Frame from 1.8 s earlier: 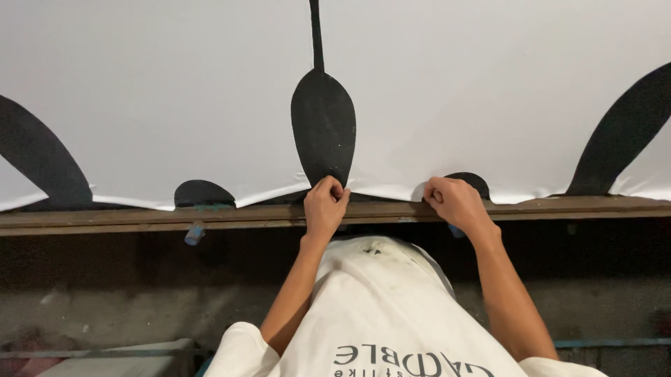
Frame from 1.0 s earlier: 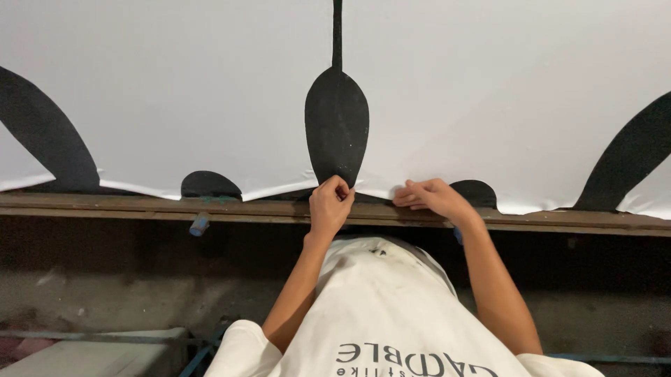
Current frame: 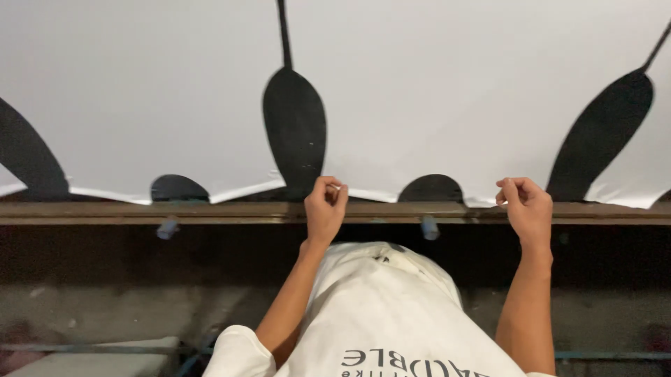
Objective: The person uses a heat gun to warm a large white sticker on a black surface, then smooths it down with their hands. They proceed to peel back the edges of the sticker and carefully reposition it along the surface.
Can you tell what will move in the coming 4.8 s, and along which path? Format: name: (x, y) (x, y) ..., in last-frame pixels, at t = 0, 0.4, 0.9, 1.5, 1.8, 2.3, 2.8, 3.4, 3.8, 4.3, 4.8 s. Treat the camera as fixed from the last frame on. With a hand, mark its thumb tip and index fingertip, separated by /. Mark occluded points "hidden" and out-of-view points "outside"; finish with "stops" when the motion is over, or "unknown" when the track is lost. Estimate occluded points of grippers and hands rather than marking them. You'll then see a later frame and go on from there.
left hand: (344, 190)/(340, 189) (458, 210)/(451, 206) (474, 202)/(461, 205) (478, 209)/(472, 203) (473, 213)/(476, 205) (471, 208)/(473, 199) (463, 207)/(468, 205) (462, 202)/(463, 206) (463, 204)/(460, 205) (464, 202)/(457, 206) (471, 204)/(467, 206)
right hand: (507, 181)/(499, 186) (556, 194)/(558, 189) (541, 193)/(551, 190) (547, 195)/(553, 194) (546, 197)/(545, 192) (549, 199)/(547, 188) (550, 194)/(549, 192) (551, 191)/(547, 193) (556, 195)/(548, 195) (541, 193)/(549, 195) (538, 191)/(545, 195)

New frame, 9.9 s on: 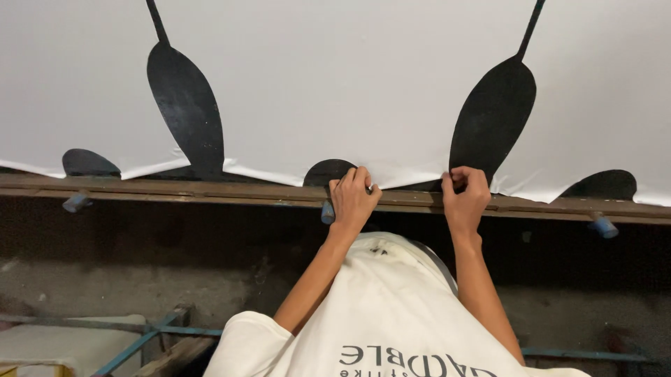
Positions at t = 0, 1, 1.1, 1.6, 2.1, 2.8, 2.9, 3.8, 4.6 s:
white fabric-like sticker panel: (603, 99) (603, 99) (603, 99) (603, 99) (603, 99) (603, 99) (603, 99) outside outside
left hand: (372, 190)/(365, 187) (371, 190)/(366, 186) (369, 190)/(365, 185) (368, 189)/(363, 185) (371, 188)/(365, 185) (397, 187)/(391, 181) (422, 189)/(420, 182) (496, 186)/(492, 189) (495, 190)/(501, 182)
right hand: (450, 173)/(455, 172) (433, 170)/(426, 174) (434, 169)/(427, 174) (393, 176)/(389, 180) (432, 163)/(423, 175) (507, 181)/(511, 182) (533, 186)/(539, 187) (554, 196)/(561, 200) (556, 202)/(558, 189)

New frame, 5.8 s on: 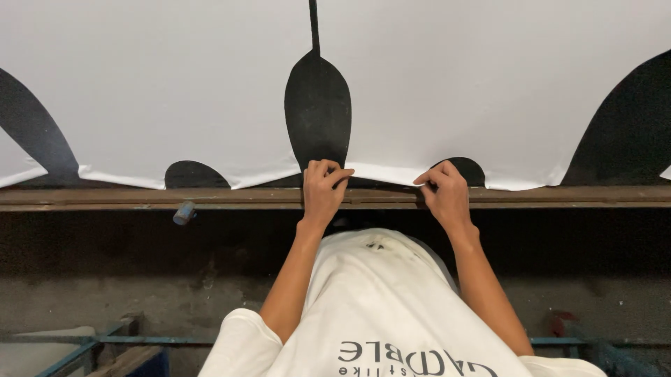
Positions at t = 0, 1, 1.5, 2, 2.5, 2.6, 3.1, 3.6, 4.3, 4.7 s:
white fabric-like sticker panel: (477, 86) (476, 85) (475, 82) (476, 78) (476, 78) (476, 78) (476, 78) (476, 78) (459, 93) (464, 88)
left hand: (345, 176)/(351, 176) (345, 176)/(346, 178) (352, 171)/(334, 175) (351, 174)/(335, 173) (344, 176)/(336, 177) (345, 176)/(336, 177) (340, 179)/(337, 177) (398, 173)/(403, 167) (491, 188)/(477, 192) (489, 188)/(484, 190)
right hand: (423, 184)/(419, 185) (426, 191)/(421, 190) (363, 174)/(365, 141) (358, 180)/(349, 149) (380, 183)/(370, 156) (381, 184)/(370, 157) (388, 184)/(378, 159) (474, 182)/(476, 168) (556, 178)/(567, 180) (561, 176)/(567, 182)

